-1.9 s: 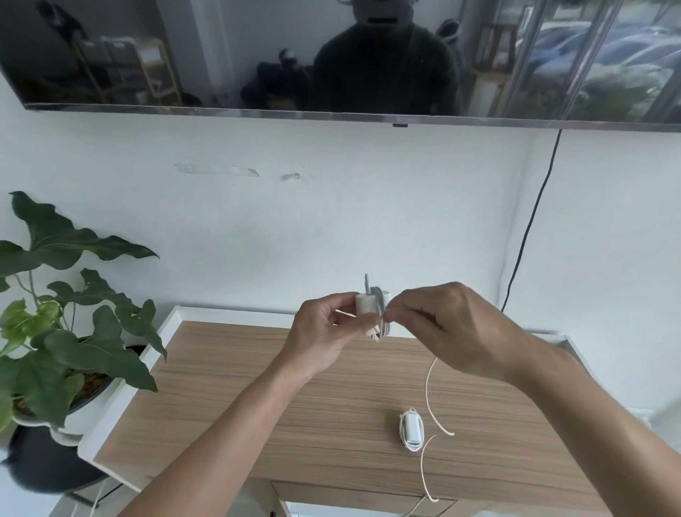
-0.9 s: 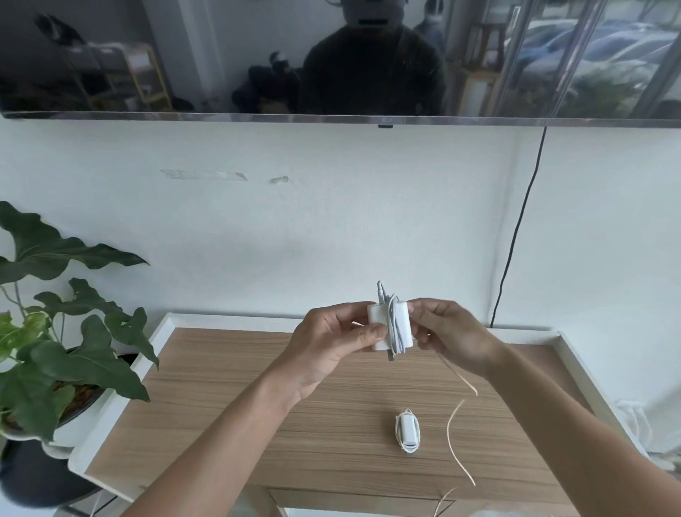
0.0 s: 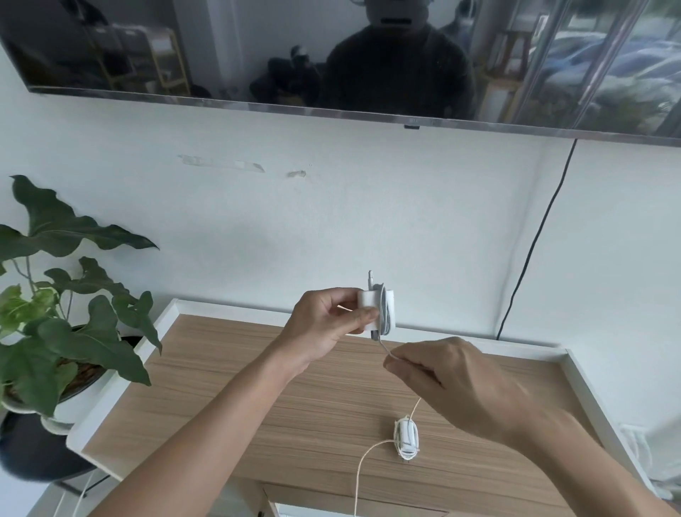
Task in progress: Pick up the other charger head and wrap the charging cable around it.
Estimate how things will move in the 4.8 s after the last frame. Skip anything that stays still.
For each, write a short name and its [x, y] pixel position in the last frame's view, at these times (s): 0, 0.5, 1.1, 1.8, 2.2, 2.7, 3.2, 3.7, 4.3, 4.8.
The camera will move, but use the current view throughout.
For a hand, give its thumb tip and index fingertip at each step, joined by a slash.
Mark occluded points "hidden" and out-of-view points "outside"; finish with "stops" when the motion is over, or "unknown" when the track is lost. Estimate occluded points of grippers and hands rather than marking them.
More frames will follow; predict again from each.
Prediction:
white charger with cable: [377, 310] [389, 341] [400, 345] [348, 299] [354, 320] [390, 363] [392, 332] [348, 302] [369, 325] [381, 354]
left hand: [374, 311]/[376, 302] [387, 342]/[391, 329] [385, 345]/[397, 333] [338, 305]/[348, 298] [350, 321]/[355, 312] [381, 359]/[391, 346] [379, 335]/[390, 319] [345, 305]/[349, 298] [367, 324]/[370, 315] [376, 353]/[383, 342]
right hand: [391, 360]/[431, 381] [407, 330]/[414, 331] [408, 315]/[419, 324] [369, 392]/[376, 425] [394, 384]/[394, 393] [410, 312]/[415, 315] [394, 327]/[393, 352] [371, 387]/[357, 392] [380, 355]/[418, 373] [399, 315]/[396, 323]

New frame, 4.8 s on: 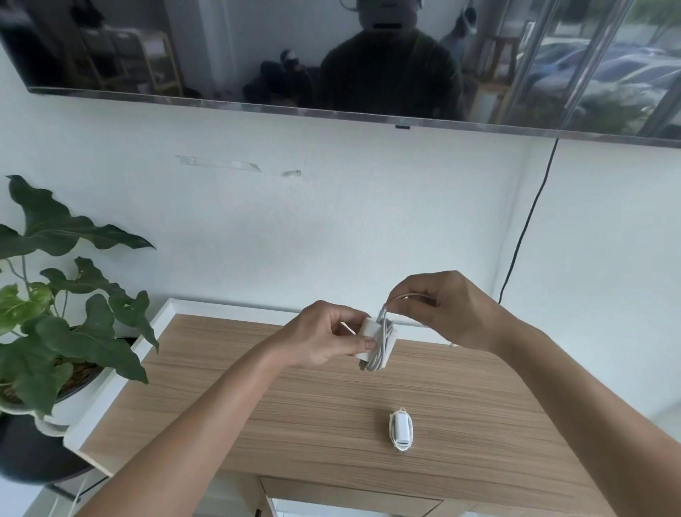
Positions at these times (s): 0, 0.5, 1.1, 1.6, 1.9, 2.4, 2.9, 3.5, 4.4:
white charger with cable: [376, 342] [388, 338] [377, 315] [374, 305] [371, 305] [382, 306] [381, 306] [375, 298] [379, 304]
left hand: [371, 342]/[378, 331] [377, 335]/[390, 326] [367, 320]/[378, 315] [368, 311]/[372, 304] [367, 309]/[365, 302] [379, 312]/[370, 303] [385, 313]/[372, 301] [374, 304]/[370, 296] [373, 301]/[378, 297]
right hand: [393, 304]/[390, 311] [401, 302]/[409, 311] [392, 341]/[383, 359] [395, 351]/[400, 366] [409, 357]/[420, 369] [411, 321]/[413, 321] [403, 313]/[404, 323] [393, 318]/[382, 306] [401, 320]/[396, 289]

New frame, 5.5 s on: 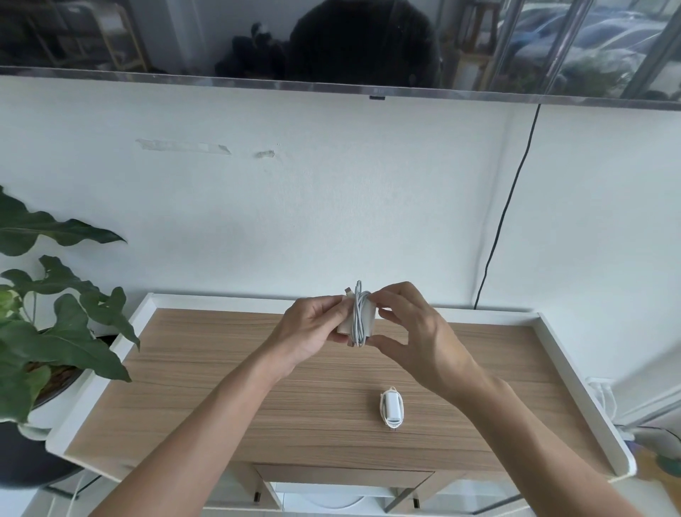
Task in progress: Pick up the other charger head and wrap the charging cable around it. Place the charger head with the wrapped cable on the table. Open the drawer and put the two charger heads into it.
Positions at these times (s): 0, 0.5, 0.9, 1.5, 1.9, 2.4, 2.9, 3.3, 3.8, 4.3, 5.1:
white charger with cable: [358, 317] [330, 361] [321, 402] [329, 404] stops
white drawer with wooden front: [345, 476] [345, 476] [345, 476] hidden hidden hidden hidden hidden [342, 493] [332, 496] [341, 491]
left hand: [351, 296]/[363, 311] [328, 367]/[328, 356] [314, 408]/[316, 399] [327, 406]/[330, 397] [315, 406]/[313, 398] [283, 484]/[285, 492] [247, 479]/[273, 494] [244, 460]/[276, 466] [253, 461]/[276, 464] [290, 513]/outside [310, 491]/[300, 487]
right hand: [367, 337]/[369, 296] [346, 378]/[342, 349] [331, 410]/[326, 394] [334, 412]/[338, 398] [345, 414]/[348, 402] [382, 436]/[412, 402] [367, 411]/[392, 395] [366, 410]/[390, 393] [366, 410]/[391, 394] [368, 417]/[396, 396] [367, 494]/[377, 493]

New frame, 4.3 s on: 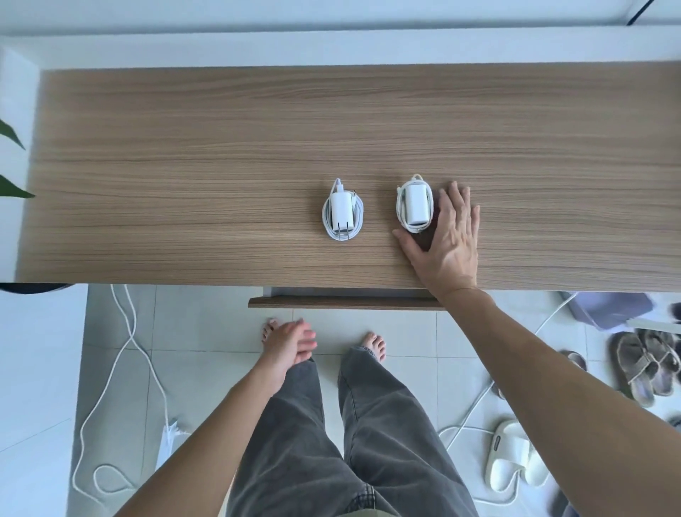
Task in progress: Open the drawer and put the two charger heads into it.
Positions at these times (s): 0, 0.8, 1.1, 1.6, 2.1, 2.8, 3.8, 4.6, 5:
white charger with cable: [342, 212] [342, 212] [342, 212] [342, 212] [342, 212] [349, 210] [328, 354] [336, 352] [331, 357]
white charger with cable: [416, 205] [416, 205] [416, 205] [416, 205] [416, 205] [411, 206] [405, 368] [384, 355] [387, 362]
white drawer with wooden front: [351, 303] [362, 307] [362, 344] [359, 397] stops
left hand: [304, 321]/[311, 328] [321, 316]/[311, 306] [319, 331]/[306, 341] [315, 380]/[304, 394] [350, 328]/[338, 323] [355, 230]/[350, 187] [337, 371]/[331, 334] [340, 371]/[340, 335] [331, 384]/[325, 348]
right hand: [400, 228]/[445, 195] [394, 315]/[406, 311] [389, 342]/[407, 345] [379, 408]/[403, 401] [397, 328]/[410, 320] [403, 224]/[408, 179] [389, 381]/[400, 336] [379, 376]/[387, 335] [391, 382]/[402, 351]

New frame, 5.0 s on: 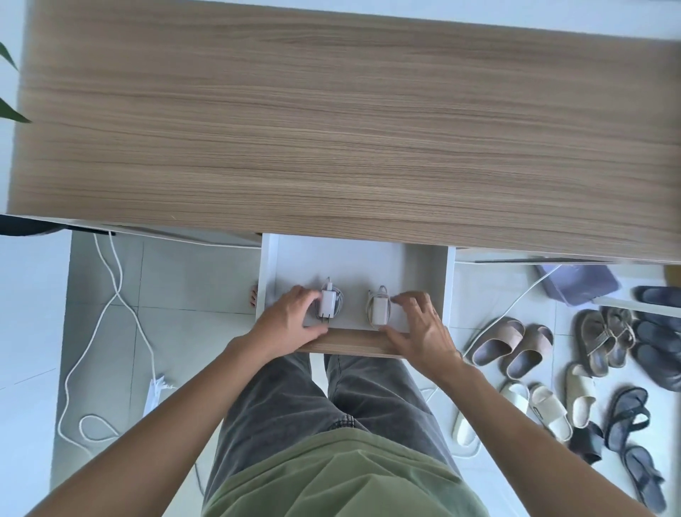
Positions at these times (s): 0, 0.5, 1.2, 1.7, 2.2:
white drawer with wooden front: [352, 343] [353, 340] [353, 283] [352, 272] [352, 241]
left hand: [325, 328]/[320, 297] [318, 346]/[319, 332] [314, 296]/[313, 217] [304, 282]/[300, 199] [271, 234]/[299, 199]
right hand: [382, 328]/[393, 302] [390, 354]/[389, 342] [384, 300]/[403, 233] [391, 281]/[413, 211] [428, 247]/[417, 211]

